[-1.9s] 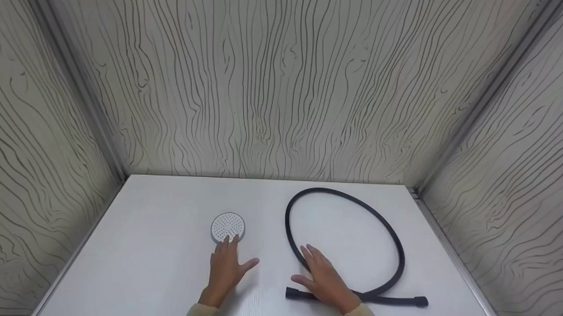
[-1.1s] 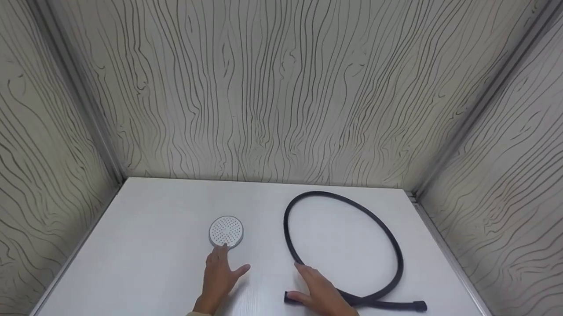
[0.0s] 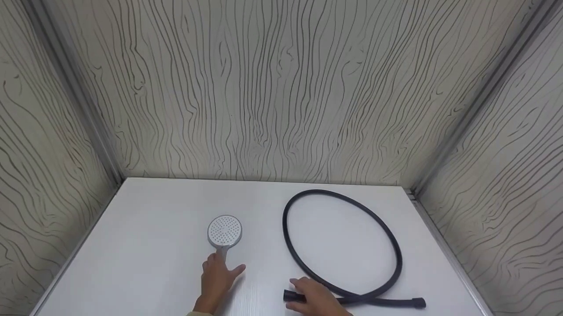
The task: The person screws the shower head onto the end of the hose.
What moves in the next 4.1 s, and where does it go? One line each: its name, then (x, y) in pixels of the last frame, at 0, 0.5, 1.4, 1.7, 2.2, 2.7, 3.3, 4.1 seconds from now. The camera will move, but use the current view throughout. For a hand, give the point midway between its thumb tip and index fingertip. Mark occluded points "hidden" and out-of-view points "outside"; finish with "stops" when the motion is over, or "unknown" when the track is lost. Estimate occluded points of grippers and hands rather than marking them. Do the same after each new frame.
right hand: (294, 302) (298, 308) (300, 313) (300, 313) (299, 311) (298, 309) (297, 302) (292, 289)

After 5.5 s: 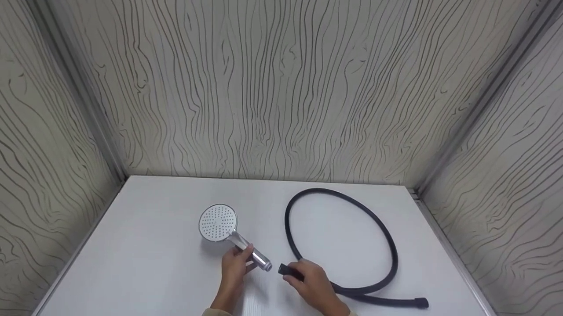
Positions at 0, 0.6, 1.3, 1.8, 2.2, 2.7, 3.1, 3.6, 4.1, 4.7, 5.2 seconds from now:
left hand: (254, 251) (260, 250) (261, 243) (261, 239) (261, 241) (262, 246) (260, 248) (259, 250) stops
right hand: (290, 280) (286, 281) (287, 271) (289, 266) (289, 265) (288, 274) stops

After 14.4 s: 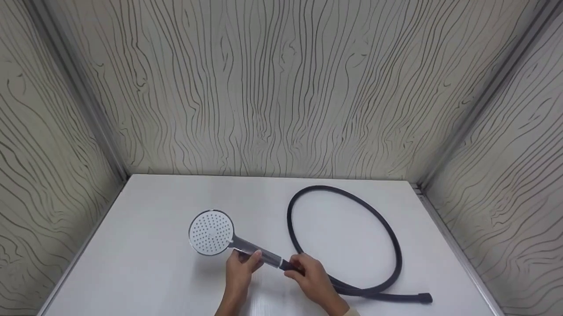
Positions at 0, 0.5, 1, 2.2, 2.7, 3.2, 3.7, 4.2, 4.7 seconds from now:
chrome shower head: (220, 236) (220, 239) (222, 239) (220, 244) (220, 247) (219, 245) (213, 246) (213, 243) (218, 245)
left hand: (263, 255) (263, 258) (263, 258) (260, 260) (259, 261) (257, 262) (252, 260) (251, 262) (254, 266)
right hand: (292, 275) (292, 277) (291, 277) (289, 277) (288, 282) (286, 283) (290, 279) (284, 282) (284, 284)

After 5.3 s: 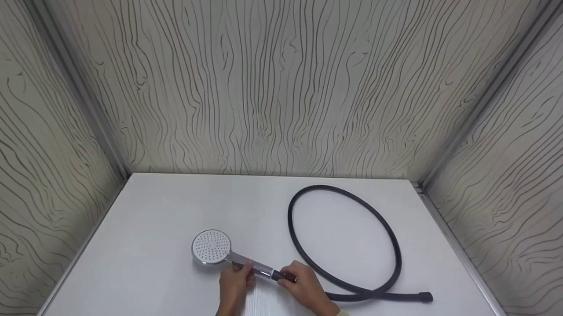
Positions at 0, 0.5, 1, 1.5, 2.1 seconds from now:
left hand: (256, 269) (257, 276) (257, 280) (257, 284) (253, 284)

